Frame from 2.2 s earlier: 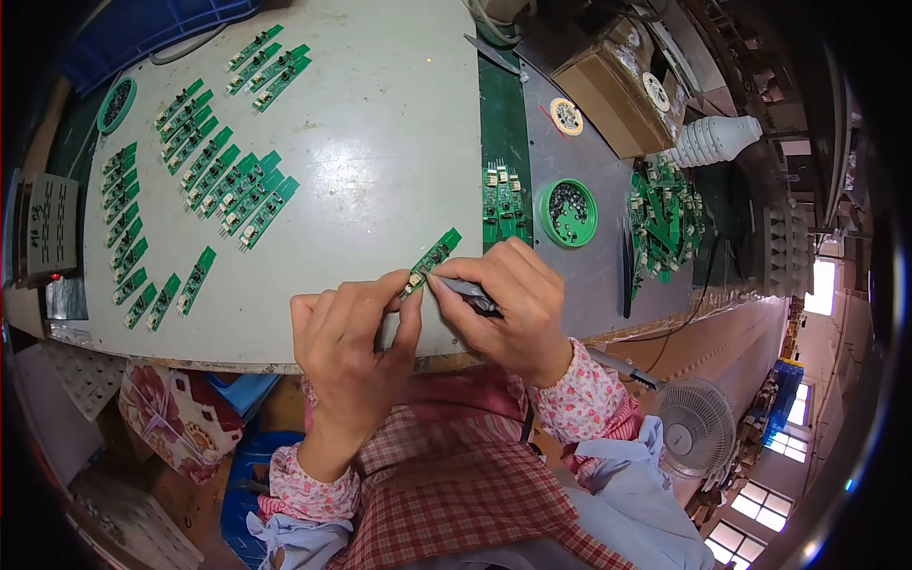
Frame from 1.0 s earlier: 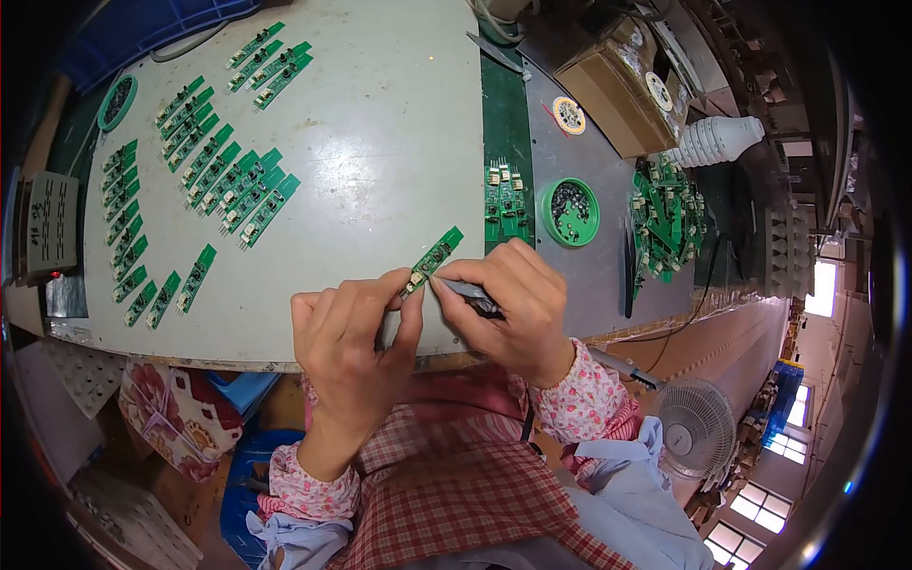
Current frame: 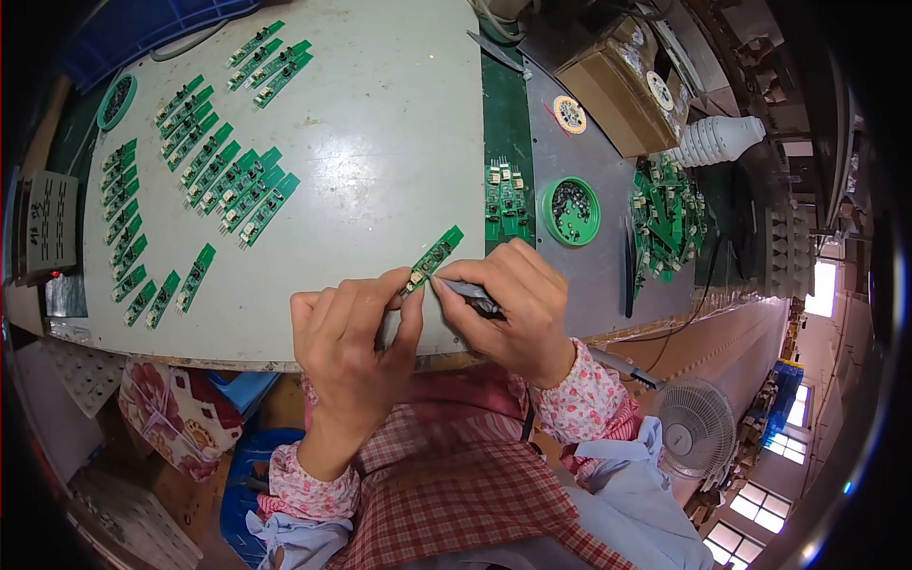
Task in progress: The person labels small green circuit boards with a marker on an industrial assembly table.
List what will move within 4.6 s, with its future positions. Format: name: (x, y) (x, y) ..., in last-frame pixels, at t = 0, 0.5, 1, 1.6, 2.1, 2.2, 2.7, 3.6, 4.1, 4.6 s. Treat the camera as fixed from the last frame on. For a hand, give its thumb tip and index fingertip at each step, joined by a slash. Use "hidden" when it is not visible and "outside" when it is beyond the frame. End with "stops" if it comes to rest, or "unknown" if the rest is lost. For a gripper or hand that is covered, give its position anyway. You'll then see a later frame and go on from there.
small green circuit board: (435, 256) (433, 257) (399, 243) (301, 97) stops
small green circuit board: (493, 198) (493, 198) (493, 198) (493, 198) (493, 198) (493, 198) (490, 195) (433, 278) stops
gray marker pen: (469, 292) (490, 283) (568, 298) (573, 294) (574, 294) (575, 292) (605, 320) (555, 292) (521, 275) (521, 270)
left hand: (408, 294)/(406, 276) (408, 293)/(407, 276) (379, 280)/(368, 264) (283, 121)/(269, 114) (398, 150)/(378, 124) (461, 180)/(456, 143) (479, 172)/(473, 145) (406, 301)/(399, 282) (412, 303)/(406, 289) (418, 310)/(416, 286)
right hand: (443, 283)/(451, 275) (460, 276)/(472, 267) (534, 286)/(543, 279) (541, 286)/(547, 278) (546, 284)/(551, 272) (552, 283)/(556, 272) (596, 325)/(605, 295) (539, 297)/(537, 289) (492, 280)/(495, 262) (489, 272)/(494, 254)

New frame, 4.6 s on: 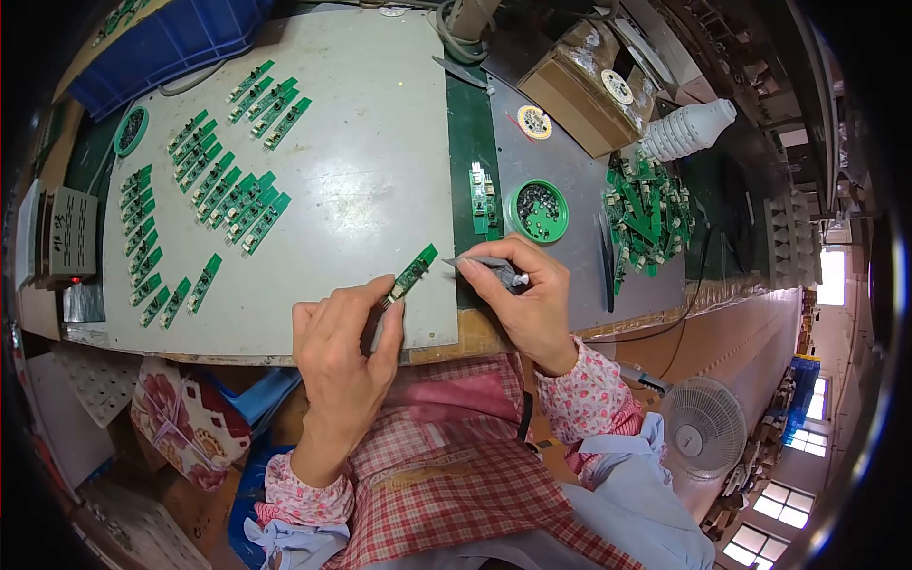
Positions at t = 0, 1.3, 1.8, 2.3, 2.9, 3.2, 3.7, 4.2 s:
gray marker pen: (487, 266) (454, 281) (454, 284) (458, 285) (456, 287) (472, 280) (454, 289) (449, 289)
right hand: (457, 270)/(462, 254) (438, 278)/(440, 261) (438, 279)/(439, 262) (440, 281)/(446, 267) (437, 279)/(444, 267) (446, 276)/(456, 267) (431, 282)/(439, 273) (426, 283)/(434, 271)

